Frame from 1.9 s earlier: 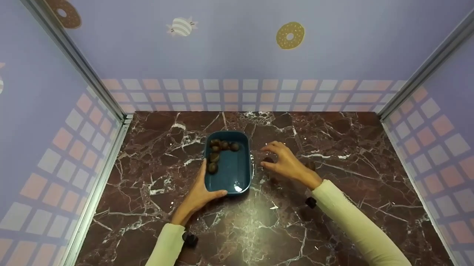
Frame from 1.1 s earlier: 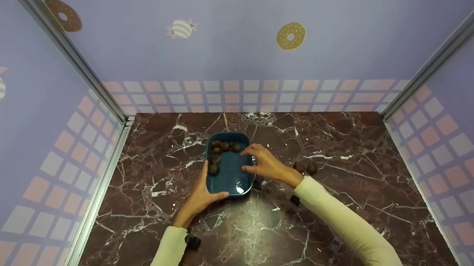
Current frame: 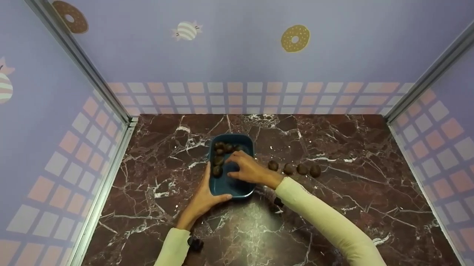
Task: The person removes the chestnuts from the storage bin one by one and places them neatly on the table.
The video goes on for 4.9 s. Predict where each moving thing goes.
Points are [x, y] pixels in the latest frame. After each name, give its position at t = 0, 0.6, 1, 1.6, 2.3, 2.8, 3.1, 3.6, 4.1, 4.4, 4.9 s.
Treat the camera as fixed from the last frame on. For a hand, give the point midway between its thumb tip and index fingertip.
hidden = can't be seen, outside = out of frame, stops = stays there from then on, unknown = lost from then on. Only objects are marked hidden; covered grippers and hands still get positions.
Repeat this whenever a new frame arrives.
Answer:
brown chestnut: [217, 171] [217, 171] [216, 173] [216, 179] [231, 175] [243, 172] [253, 172] [265, 177] [273, 182] stops
right hand: [224, 166] [218, 169] [216, 173] [216, 177] [227, 172] [241, 170] [251, 170] [264, 175] [272, 181] stops

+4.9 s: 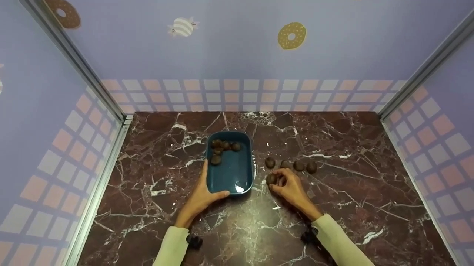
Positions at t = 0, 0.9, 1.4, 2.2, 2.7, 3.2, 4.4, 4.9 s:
right hand: [270, 177] [270, 177] [269, 176] [271, 164] [249, 155] [231, 154] [213, 159] [213, 164]

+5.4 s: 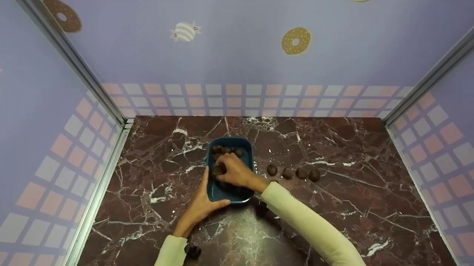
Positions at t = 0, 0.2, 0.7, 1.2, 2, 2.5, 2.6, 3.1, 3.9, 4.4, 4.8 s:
brown chestnut: [218, 171] [222, 166] [244, 163] [268, 171] [286, 183] [291, 189] [291, 190] [291, 190] [289, 188] stops
right hand: [215, 169] [217, 164] [239, 162] [263, 168] [283, 180] [288, 187] [287, 187] [288, 188] [288, 187] stops

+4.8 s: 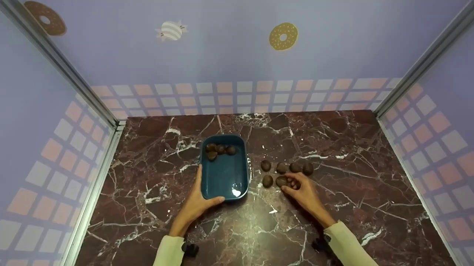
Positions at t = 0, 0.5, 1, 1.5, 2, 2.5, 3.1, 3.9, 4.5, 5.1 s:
brown chestnut: [212, 155] [212, 155] [212, 155] [212, 155] [212, 155] [212, 155] [212, 155] [210, 157] [212, 169] [222, 170]
right hand: [281, 179] [283, 169] [267, 160] [252, 157] [234, 156] [222, 157] [216, 155] [208, 156] [208, 170] [217, 168]

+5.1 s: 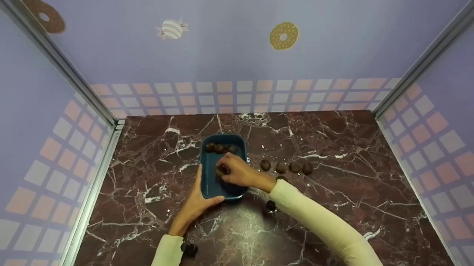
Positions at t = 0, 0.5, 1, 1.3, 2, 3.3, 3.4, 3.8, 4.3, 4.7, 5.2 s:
brown chestnut: [221, 170] [237, 167] [249, 166] [259, 167] [283, 172] [296, 181] stops
right hand: [217, 168] [233, 164] [246, 163] [254, 165] [278, 170] [293, 178] [293, 178] [293, 169] [273, 162] [258, 157] [239, 153]

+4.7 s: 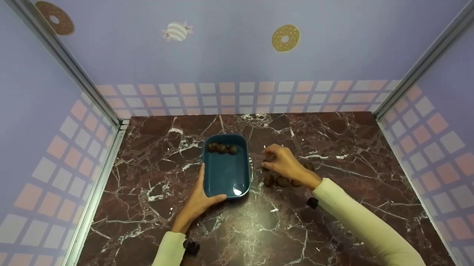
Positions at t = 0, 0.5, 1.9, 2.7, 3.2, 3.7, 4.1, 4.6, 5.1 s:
brown chestnut: [233, 149] [233, 149] [232, 153] [232, 161] [229, 164] [240, 163] [265, 161] [288, 163] [298, 169]
right hand: [260, 156] [241, 152] [227, 152] [227, 161] [225, 163] [238, 162] [261, 161] [285, 162] [296, 168]

